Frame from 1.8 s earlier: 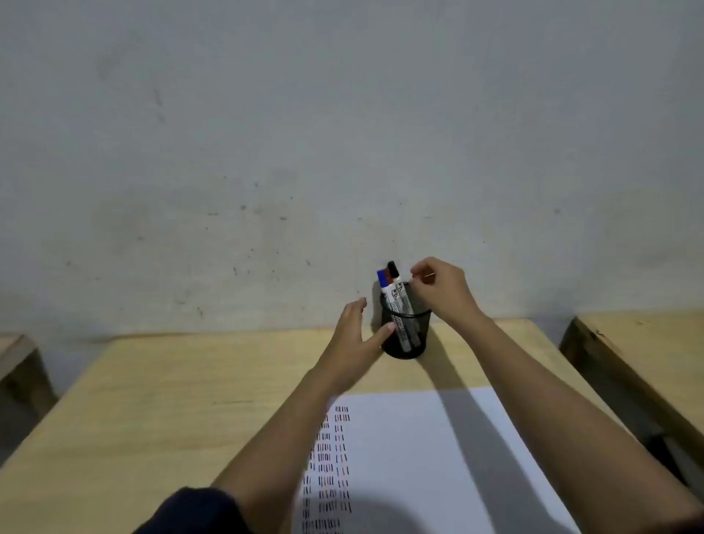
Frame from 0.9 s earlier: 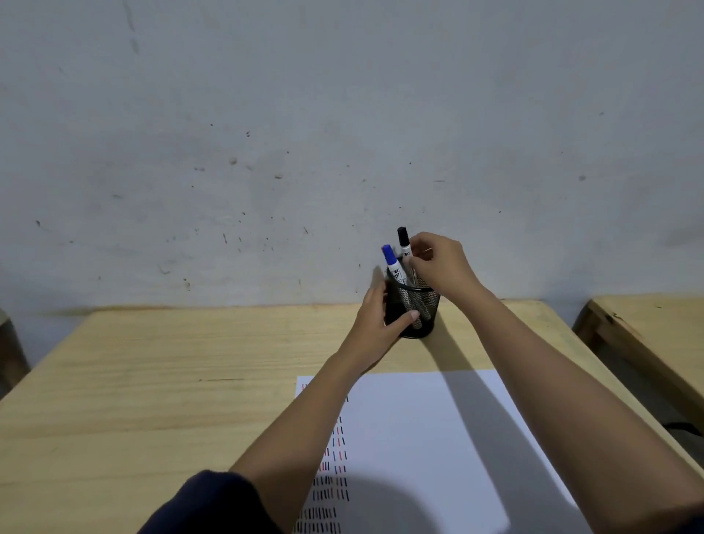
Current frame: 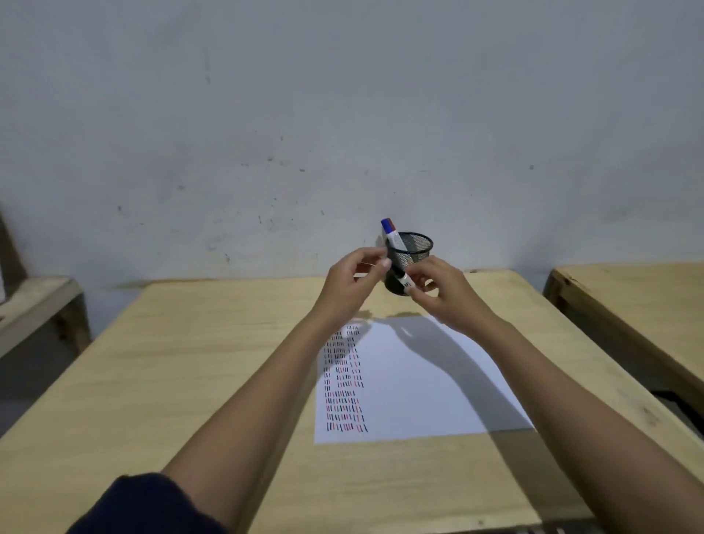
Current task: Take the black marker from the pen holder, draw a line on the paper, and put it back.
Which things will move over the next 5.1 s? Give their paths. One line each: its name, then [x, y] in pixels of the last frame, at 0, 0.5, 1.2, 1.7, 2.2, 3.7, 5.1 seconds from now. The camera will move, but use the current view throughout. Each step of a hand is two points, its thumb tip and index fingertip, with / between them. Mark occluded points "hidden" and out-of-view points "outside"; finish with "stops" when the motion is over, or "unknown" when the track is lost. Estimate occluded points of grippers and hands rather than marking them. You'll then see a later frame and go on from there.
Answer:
black marker: [408, 284] [400, 292] [388, 277] [411, 288] [397, 300] [411, 295] [421, 268]
black marker cap: [394, 270] [367, 281] [322, 284] [309, 309] [311, 313] [311, 313] [367, 283]
left hand: [388, 261]/[390, 253] [361, 280]/[365, 275] [314, 278]/[325, 287] [314, 306]/[305, 314] [328, 353]/[303, 318] [324, 326]/[301, 293] [361, 284]/[365, 278]
right hand: [408, 287]/[401, 277] [407, 299]/[405, 294] [383, 272]/[381, 271] [383, 289]/[389, 289] [366, 308]/[376, 308] [375, 296]/[384, 296] [377, 272]/[380, 273]

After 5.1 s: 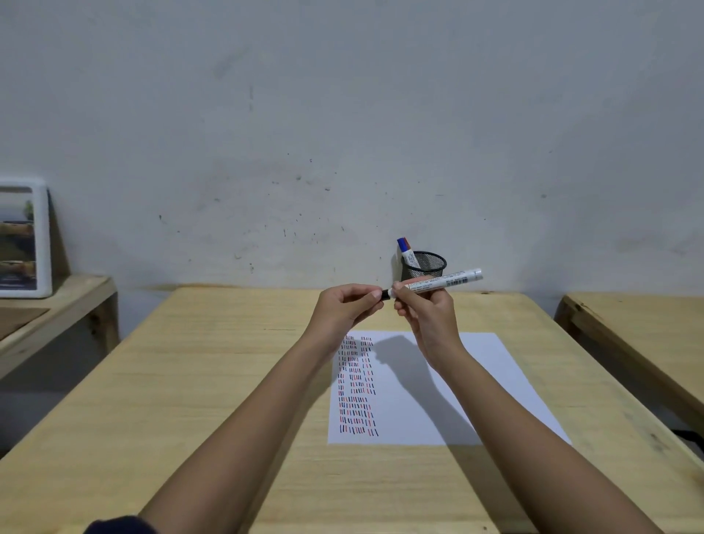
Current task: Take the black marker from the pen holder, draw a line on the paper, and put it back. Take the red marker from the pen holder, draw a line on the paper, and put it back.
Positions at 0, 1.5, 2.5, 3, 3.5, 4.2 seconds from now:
black marker: [435, 283] [431, 222] [411, 263] stops
red marker: [412, 258] [412, 258] [412, 258] [417, 260] [436, 227] [404, 285]
black marker cap: [384, 294] [435, 197] [404, 241] stops
red marker cap: [406, 242] [406, 242] [406, 242] [409, 242] [434, 202] [382, 274]
left hand: [378, 295]/[383, 290] [424, 273]/[416, 256] [425, 291]/[413, 272] [428, 290]/[415, 272] [420, 285]/[410, 276] [380, 271]/[383, 269]
right hand: [394, 285]/[396, 286] [425, 237]/[426, 231] [425, 256]/[420, 253] [420, 261]/[416, 260] [434, 223]/[436, 217] [404, 289]/[400, 283]

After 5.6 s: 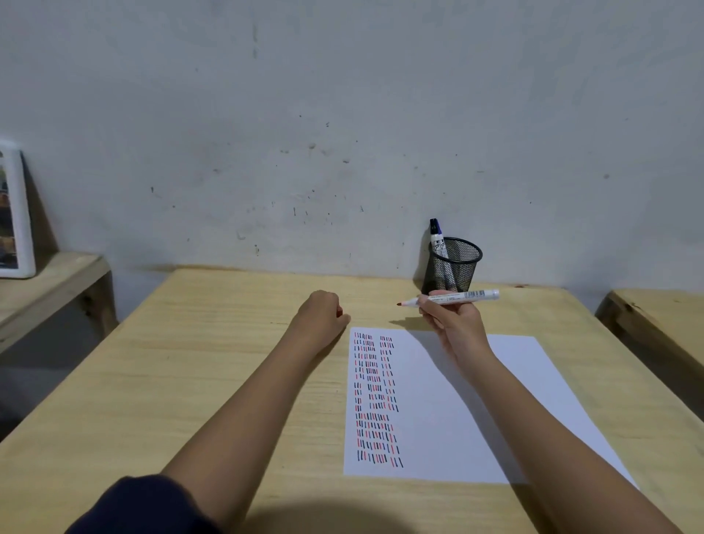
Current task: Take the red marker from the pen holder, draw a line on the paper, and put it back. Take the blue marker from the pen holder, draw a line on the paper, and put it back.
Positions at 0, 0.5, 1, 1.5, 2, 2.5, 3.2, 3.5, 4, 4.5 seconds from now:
red marker: [450, 298] [437, 317] [434, 313] [434, 313] [461, 308] [467, 285] [457, 278] [425, 275] [433, 280] [464, 231]
red marker cap: hidden [339, 317] [339, 317] [339, 317] [361, 302] [388, 285] [401, 286] [373, 268] [434, 235] [475, 193]
left hand: [346, 313]/[333, 317] [352, 367]/[326, 325] [351, 367]/[327, 325] [352, 366]/[327, 325] [362, 317]/[347, 290] [380, 288]/[381, 285] [397, 289]/[398, 279] [367, 268]/[369, 259] [432, 229]/[436, 229] [453, 275]/[432, 255]
right hand: [419, 299]/[426, 295] [412, 324]/[417, 324] [407, 328]/[414, 324] [408, 329]/[413, 327] [430, 306]/[437, 305] [437, 279]/[439, 274] [420, 276]/[417, 280] [442, 282]/[438, 275] [440, 295]/[437, 285] [467, 233]/[470, 229]

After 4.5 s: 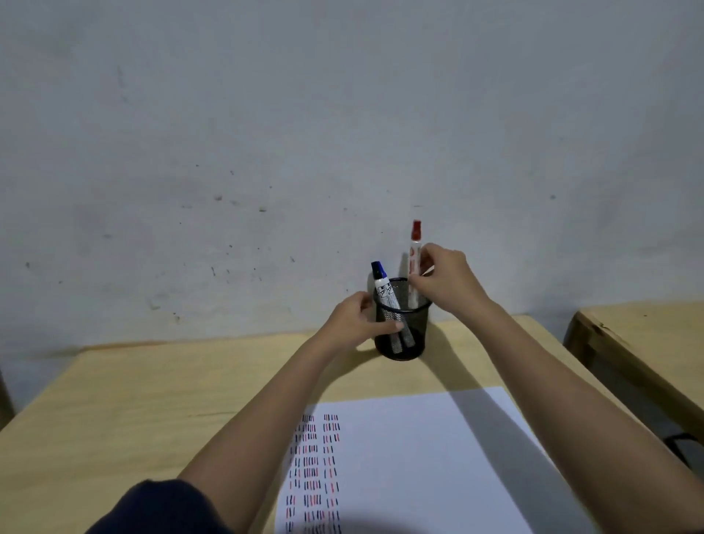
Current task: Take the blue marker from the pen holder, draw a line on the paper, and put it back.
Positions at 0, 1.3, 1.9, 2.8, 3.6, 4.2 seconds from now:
red marker: [415, 265] [408, 294] stops
blue marker: [395, 303] [395, 303] [389, 296] [365, 415] [368, 404] [410, 394]
red marker cap: [416, 230] [407, 306] stops
blue marker cap: [381, 270] [381, 270] [378, 264] [342, 391] [309, 404] [269, 405]
left hand: [403, 326]/[380, 301] [406, 332]/[397, 306] [407, 332]/[396, 309] [333, 387]/[337, 368] [300, 392]/[310, 396] [273, 407]/[273, 413]
right hand: [413, 275]/[416, 270] [392, 295]/[387, 291] [394, 294]/[388, 289] [363, 410]/[357, 404] [350, 391]/[350, 390] [373, 386]/[386, 385]

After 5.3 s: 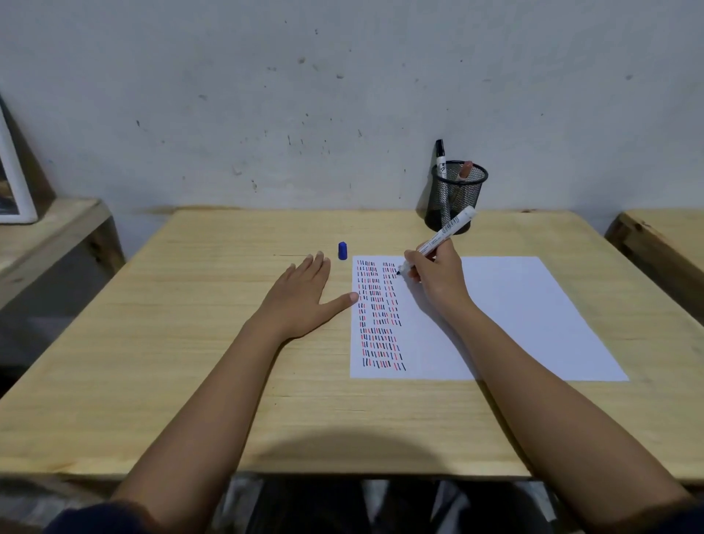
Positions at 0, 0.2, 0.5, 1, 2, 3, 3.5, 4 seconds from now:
blue marker: [438, 239] [438, 239] [447, 241] [473, 221] [471, 180] [521, 117] [473, 158] [471, 173]
blue marker cap: [342, 251] [342, 251] [342, 251] [340, 240] [408, 187] [553, 73] [479, 130] [479, 151]
left hand: [354, 296]/[328, 255] [354, 297]/[328, 256] [357, 296]/[328, 255] [345, 241]/[346, 247] [399, 184]/[404, 181] [444, 189]/[426, 186] [466, 205]/[457, 178] [464, 205]/[455, 177]
right hand: [409, 250]/[417, 248] [408, 252]/[418, 249] [417, 249]/[426, 249] [438, 214]/[444, 212] [436, 174]/[433, 175] [508, 120]/[518, 110] [470, 166]/[473, 159] [469, 164]/[472, 161]

